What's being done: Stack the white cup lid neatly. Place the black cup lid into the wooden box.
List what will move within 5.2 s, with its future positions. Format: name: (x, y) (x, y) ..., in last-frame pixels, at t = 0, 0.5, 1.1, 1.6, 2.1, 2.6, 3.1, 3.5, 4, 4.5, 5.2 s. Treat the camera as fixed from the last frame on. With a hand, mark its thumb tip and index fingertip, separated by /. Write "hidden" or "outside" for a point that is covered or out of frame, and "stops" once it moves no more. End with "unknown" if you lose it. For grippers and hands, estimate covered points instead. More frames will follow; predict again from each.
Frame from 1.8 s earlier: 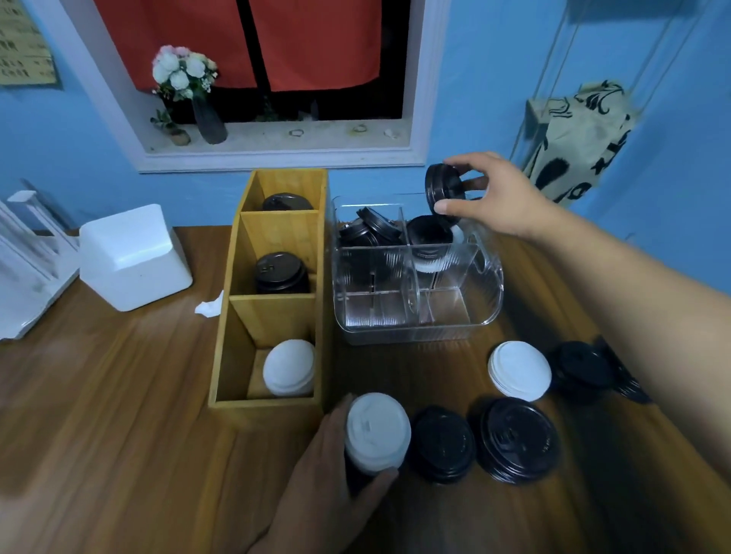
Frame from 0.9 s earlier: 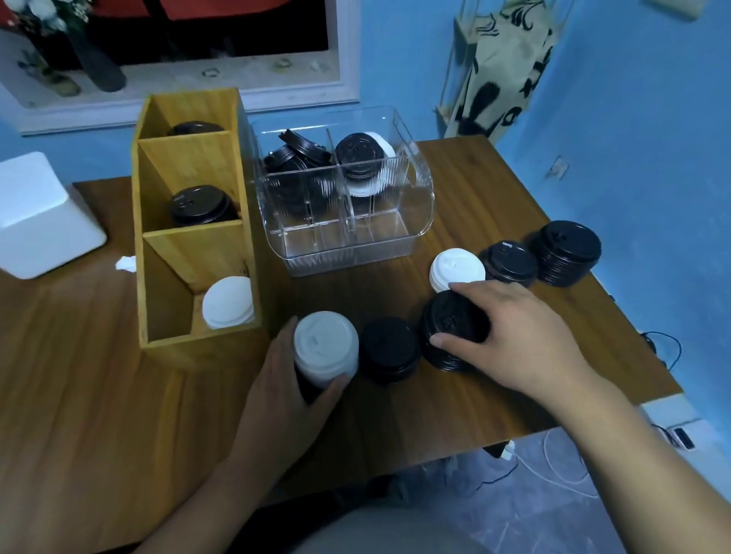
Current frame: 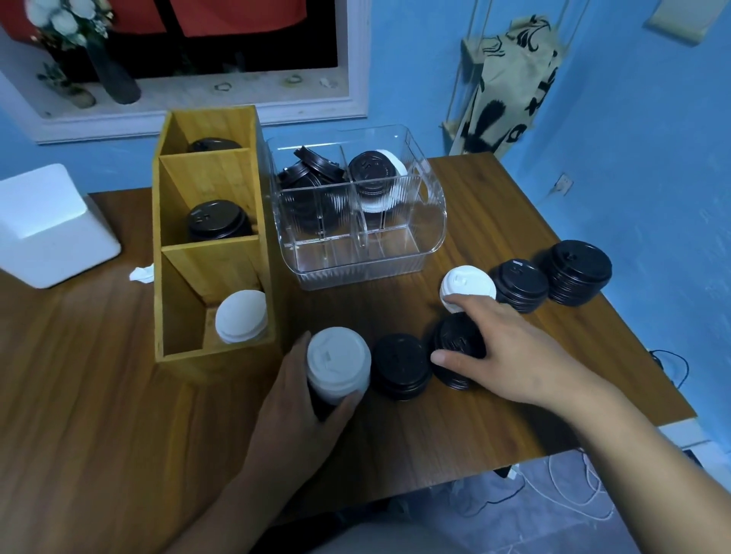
stack of white cup lids: (338, 363) (338, 363) (338, 363) (338, 363) (338, 363) (338, 363) (338, 363) (336, 369) (339, 376) (343, 366) (498, 254)
stack of small black lids: (401, 364) (401, 364) (401, 364) (401, 364) (401, 364) (401, 364) (401, 364) (397, 366) (398, 362) (402, 320) (535, 263)
small black cup lid: (371, 171) (371, 171) (365, 169) (363, 144) (401, 350) (403, 365) (400, 364) (397, 360) hidden hidden hidden
left hand: (356, 398)/(312, 335) (359, 395)/(307, 327) (357, 393)/(307, 329) (354, 393)/(307, 330) (356, 395)/(310, 330) (357, 398)/(310, 333) (356, 403)/(324, 338) (355, 407)/(321, 346) (367, 413)/(337, 328) (367, 408)/(343, 323) (516, 291)/(502, 215)
right hand: (436, 356)/(442, 296) (387, 182)/(386, 170) (355, 182)/(361, 158) (357, 159)/(353, 105) (404, 379)/(370, 327) (409, 387)/(374, 342) (405, 389)/(370, 339) (396, 393)/(383, 337) (394, 407)/(388, 341) (410, 354)/(424, 311) (548, 293)/(561, 255)

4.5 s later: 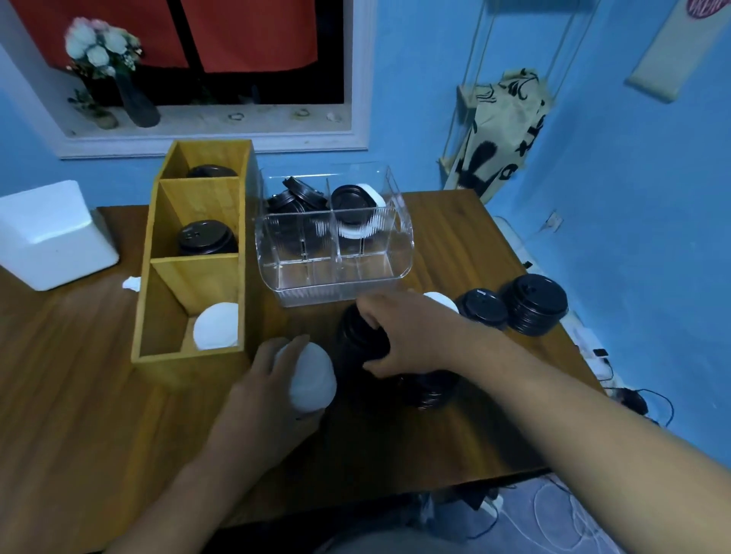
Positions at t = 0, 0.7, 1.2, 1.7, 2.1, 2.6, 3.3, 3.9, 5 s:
stack of white cup lids: (306, 377) (455, 282) (451, 296) (443, 299) (450, 299) (444, 297) stops
stack of small black lids: (363, 337) (491, 293) (489, 302) (485, 305) (489, 303) (492, 297) stops
stack of large black lids: (429, 386) (429, 386) (429, 386) (429, 386) (429, 386) (437, 374) (427, 382) (402, 364) (530, 353)
stack of large black lids: (535, 304) hidden hidden hidden hidden (541, 311) (530, 372) (511, 375) (524, 374)
left hand: (326, 418)/(308, 337) (470, 317)/(458, 247) (462, 333)/(450, 271) (456, 339)/(444, 271) (469, 327)/(447, 258) (481, 348)/(440, 283) (468, 415)/(440, 337) (450, 407)/(401, 324) (499, 398)/(471, 325)
right hand: (365, 369)/(379, 329) (503, 321)/(514, 286) (501, 329)/(508, 297) (498, 330)/(503, 298) (503, 334)/(505, 298) (541, 339)/(526, 276) (540, 414)/(517, 334) (521, 398)/(501, 317) (535, 397)/(525, 331)

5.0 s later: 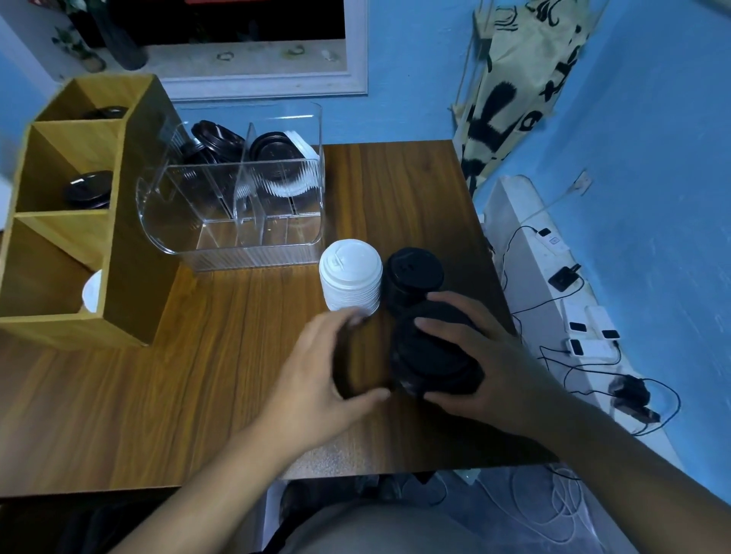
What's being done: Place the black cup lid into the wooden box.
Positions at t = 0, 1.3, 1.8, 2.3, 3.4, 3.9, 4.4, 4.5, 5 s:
stack of large black lids: (437, 343) (484, 260) (490, 254) stops
stack of large black lids: (432, 366) (475, 287) stops
short stack of black lids: hidden hidden hidden hidden (150, 237) (201, 354) (159, 355) (188, 354) (230, 352)
large black cup lid: hidden hidden (244, 148) (253, 143) (244, 252) (271, 335) (254, 352) (263, 353) (305, 360)
left hand: (386, 391)/(360, 306) (353, 319)/(311, 245) (261, 289)/(240, 231) (212, 139)/(196, 102) (179, 276)/(152, 203) (213, 390)/(196, 321) (179, 393)/(167, 319) (201, 394)/(199, 315) (241, 386)/(243, 312)
right hand: (427, 395)/(420, 319) (471, 304)/(485, 219) (315, 277)/(302, 238) (264, 143)/(261, 120) (271, 260)/(258, 245) (275, 377)/(273, 354) (242, 376)/(236, 318) (283, 351)/(260, 313) (288, 395)/(309, 338)

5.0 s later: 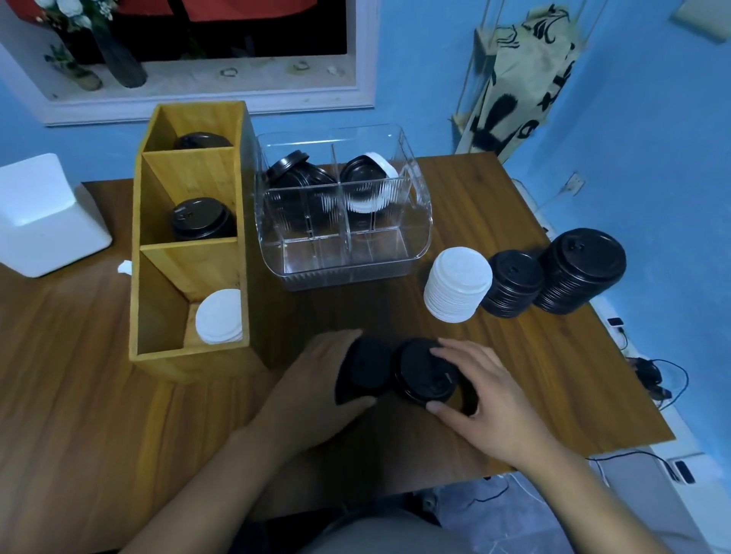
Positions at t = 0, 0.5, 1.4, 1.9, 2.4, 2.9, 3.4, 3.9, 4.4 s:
short stack of black lids: (365, 368) (348, 374) (337, 371) stops
large black cup lid: (426, 370) (411, 369) (390, 372) stops
small black cup lid: (363, 176) (363, 176) (358, 166) (357, 161) (365, 309) (365, 307) (345, 360) stops
left hand: (377, 401)/(365, 329) (361, 401)/(343, 341) (348, 388)/(328, 327) (348, 389)/(325, 327) (344, 390)/(316, 321) (344, 391)/(314, 321) (345, 397)/(313, 317) (341, 396)/(321, 325) (345, 388)/(326, 324)
right hand: (428, 405)/(433, 348) (401, 402)/(405, 331) (363, 177)/(352, 168) (368, 144)/(366, 135) (404, 333)/(384, 325) (352, 332)/(359, 290) (332, 394)/(320, 345) (325, 392)/(313, 356) (310, 261)/(314, 253)

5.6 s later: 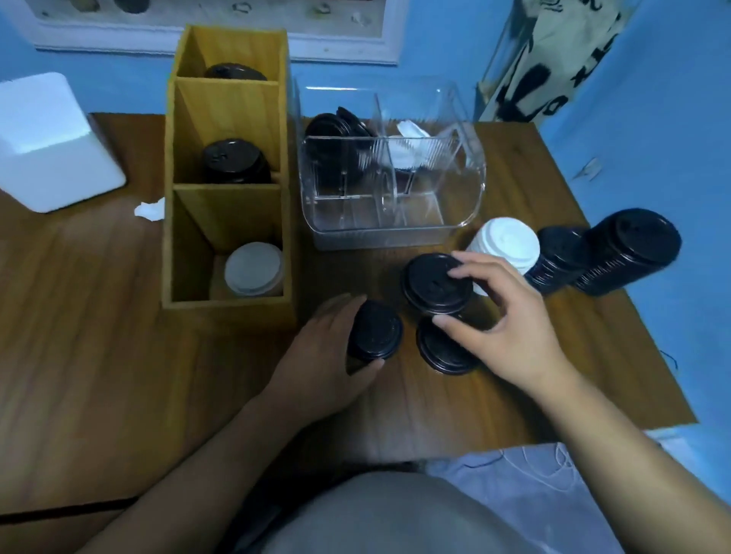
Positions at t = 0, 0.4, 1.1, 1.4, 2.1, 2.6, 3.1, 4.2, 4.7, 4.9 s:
small black cup lid: (436, 283) (396, 333) (380, 335) (379, 335) (376, 328) (376, 328) (376, 328) hidden hidden hidden
small black cup lid: (328, 135) (328, 135) (328, 135) (328, 135) (326, 135) (336, 95) (401, 289) (377, 321) (375, 323) (370, 314)
left hand: (382, 362)/(364, 292) (388, 373)/(364, 290) (387, 371)/(364, 295) (391, 372)/(367, 307) (389, 358)/(362, 284) (388, 358)/(361, 285) (386, 359)/(360, 289) (386, 361)/(353, 287) (387, 357)/(359, 296) (383, 350)/(352, 277)
right hand: (437, 319)/(452, 276) (395, 368)/(406, 319) (363, 365)/(372, 305) (359, 367)/(373, 312) (320, 122)/(337, 112) (348, 83)/(358, 82) (418, 278)/(418, 282) (368, 345)/(365, 293) (364, 341)/(361, 297) (368, 228)/(363, 216)

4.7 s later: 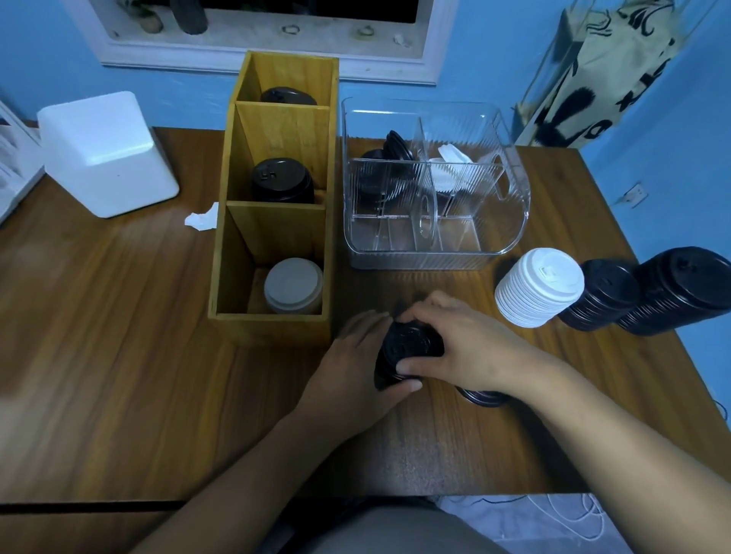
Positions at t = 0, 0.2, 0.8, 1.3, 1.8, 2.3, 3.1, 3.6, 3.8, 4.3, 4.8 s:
small black cup lid: (399, 151) (399, 151) (394, 126) (409, 315) (413, 335) (407, 339) (413, 341) (406, 344) (409, 341) (405, 337) (405, 337)
left hand: (418, 383)/(392, 317) (414, 376)/(387, 300) (414, 369)/(394, 302) (411, 376)/(397, 308) (414, 374)/(384, 296) (411, 375)/(380, 297) (411, 376)/(389, 310) (412, 377)/(387, 308) (414, 375)/(387, 307) (418, 367)/(387, 295) (415, 361)/(386, 293)
right hand: (397, 366)/(395, 320) (409, 254)/(404, 241) (389, 132)/(386, 123) (437, 305)/(420, 284) (432, 360)/(405, 302) (389, 337)/(413, 303) (406, 368)/(396, 305) (393, 371)/(392, 318) (397, 375)/(392, 311) (396, 145)/(389, 143) (383, 153)/(371, 157)

